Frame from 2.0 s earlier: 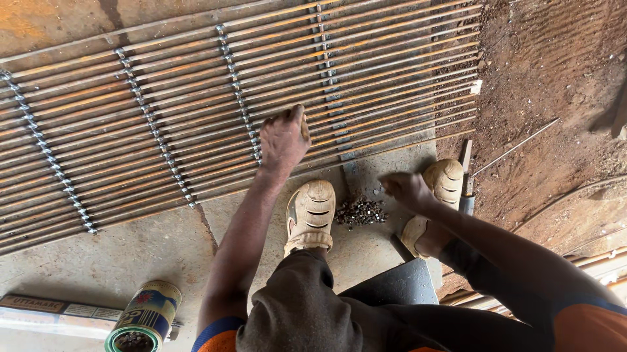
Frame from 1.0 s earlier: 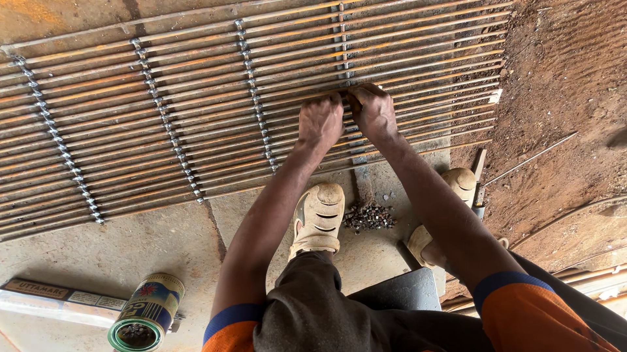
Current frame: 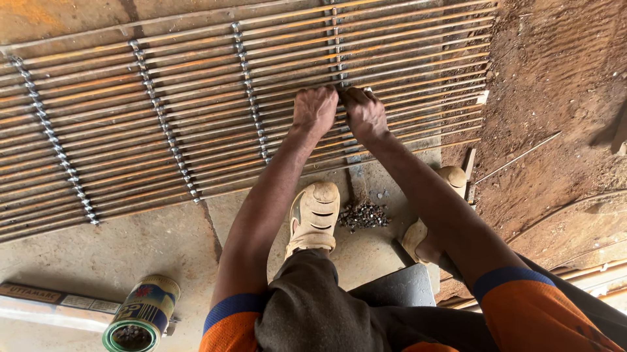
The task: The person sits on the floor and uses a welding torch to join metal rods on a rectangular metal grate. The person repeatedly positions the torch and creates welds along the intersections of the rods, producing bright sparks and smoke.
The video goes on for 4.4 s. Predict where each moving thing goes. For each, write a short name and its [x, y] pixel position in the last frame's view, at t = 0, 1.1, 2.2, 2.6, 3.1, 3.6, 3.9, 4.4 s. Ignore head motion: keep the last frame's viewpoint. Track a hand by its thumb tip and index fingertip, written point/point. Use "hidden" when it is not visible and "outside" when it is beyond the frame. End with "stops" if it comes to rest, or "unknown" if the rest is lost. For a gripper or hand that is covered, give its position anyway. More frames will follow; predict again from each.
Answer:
small metal spacer piece: hidden hidden hidden hidden hidden [384, 194] [370, 147] [357, 117]
left hand: [327, 104]/[325, 101] [308, 126]/[305, 125] [328, 127]/[333, 107] [322, 121]/[332, 105] [315, 124]/[313, 115] [317, 136]/[315, 126] [323, 141]/[320, 124] [328, 142]/[325, 119]
right hand: [351, 98]/[340, 91] [394, 209]/[393, 210] [345, 105]/[340, 99] [351, 108]/[344, 103] [393, 206]/[385, 204] [386, 182]/[388, 183] [374, 139]/[371, 142] [362, 118]/[360, 114]

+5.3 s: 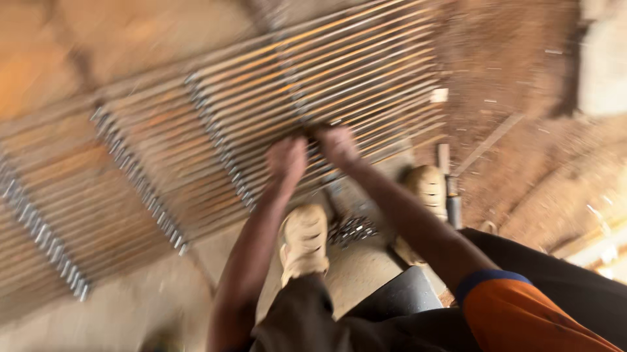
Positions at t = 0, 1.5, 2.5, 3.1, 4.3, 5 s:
small metal spacer piece: hidden hidden hidden [366, 207] [313, 142] [311, 140]
left hand: [299, 143]/[298, 148] [288, 207]/[283, 201] [268, 245]/[258, 240] [273, 241]/[267, 235] [310, 173]/[301, 143] [286, 151]/[303, 125]
right hand: [315, 137]/[308, 134] [390, 235]/[386, 231] [381, 229]/[381, 218] [370, 209]/[365, 206] [319, 141]/[317, 136] [321, 144]/[314, 140]

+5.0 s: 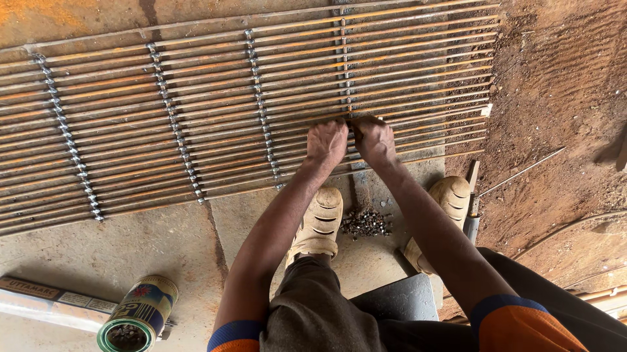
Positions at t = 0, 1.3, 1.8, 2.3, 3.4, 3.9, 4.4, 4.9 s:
left hand: [322, 128]/[346, 106] [325, 152]/[322, 147] [337, 157]/[335, 130] [339, 145]/[337, 143] [332, 154]/[328, 145] [329, 156]/[324, 155] [337, 162]/[336, 137] [340, 151]/[338, 147]
right hand: [359, 129]/[353, 123] [394, 195]/[389, 188] [371, 135]/[367, 132] [358, 131]/[352, 126] [396, 208]/[388, 205] [391, 203]/[391, 202] [364, 139]/[362, 136] [365, 145]/[354, 133]

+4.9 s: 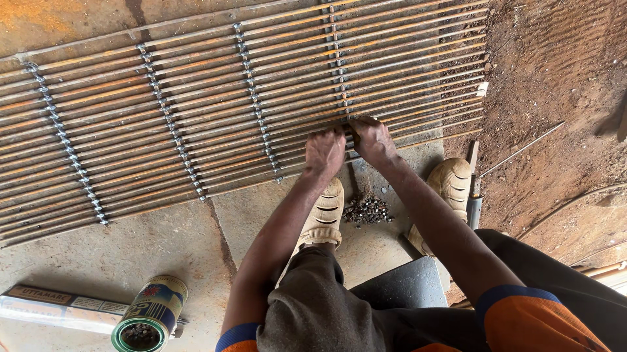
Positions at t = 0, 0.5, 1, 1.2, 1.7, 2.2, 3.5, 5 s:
left hand: [337, 140]/[335, 137] [334, 137]/[335, 124] [330, 143]/[326, 135] [327, 143]/[322, 142] [326, 147]/[322, 145] [337, 160]/[334, 136] [328, 139]/[344, 117] [325, 153]/[321, 153]
right hand: [362, 132]/[350, 121] [363, 131]/[351, 124] [401, 179]/[396, 181] [397, 214]/[393, 214] [396, 197]/[397, 199] [366, 137]/[365, 135] [363, 136]/[362, 131] [392, 201]/[386, 197]

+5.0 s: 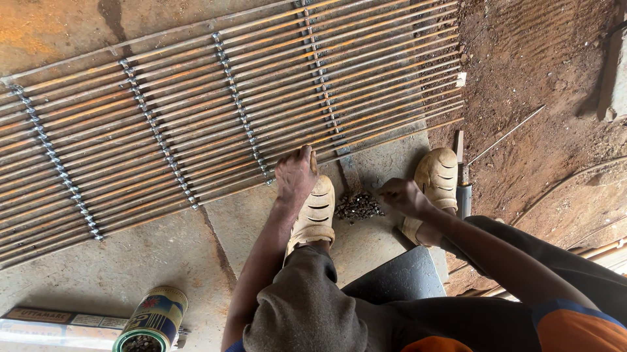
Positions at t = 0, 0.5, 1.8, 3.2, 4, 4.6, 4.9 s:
left hand: [312, 153]/[308, 153] [315, 161]/[311, 151] [310, 160]/[326, 139] [315, 167]/[309, 160] [328, 166]/[330, 148] [325, 162]/[328, 141] [323, 155]/[321, 151]
right hand: [382, 195]/[375, 191] [365, 161]/[362, 158] [348, 142]/[340, 137] [381, 184]/[377, 186] [340, 145]/[336, 140] [356, 147]/[354, 148] [383, 191]/[380, 192]

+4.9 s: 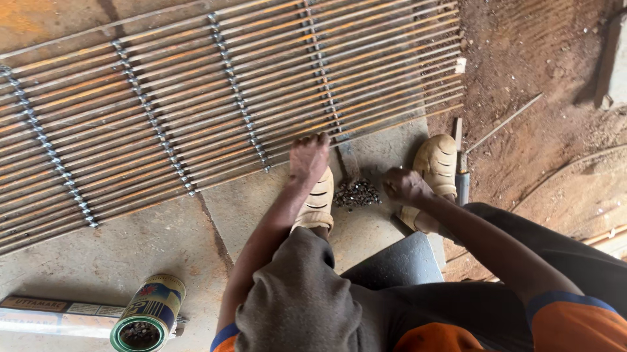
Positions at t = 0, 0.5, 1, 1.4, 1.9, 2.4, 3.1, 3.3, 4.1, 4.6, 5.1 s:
small metal spacer piece: hidden hidden hidden [377, 181] [355, 146] [343, 138] hidden hidden hidden hidden hidden
left hand: [322, 141]/[319, 137] [312, 150]/[306, 146] [319, 160]/[313, 158] [322, 192]/[315, 185] [318, 173]/[320, 153] [321, 172]/[323, 147] [322, 173]/[323, 154] [322, 185]/[321, 168] [320, 196]/[321, 170] [320, 155]/[318, 146] [316, 156]/[316, 144]
right hand: [382, 177]/[379, 179] [380, 200]/[377, 199] [386, 191]/[382, 192] [379, 182]/[373, 178] [356, 147]/[354, 142] [342, 139]/[338, 133] [353, 140]/[344, 135] [373, 154]/[368, 153] [384, 191]/[378, 183] [366, 155]/[362, 155] [356, 147]/[354, 142]

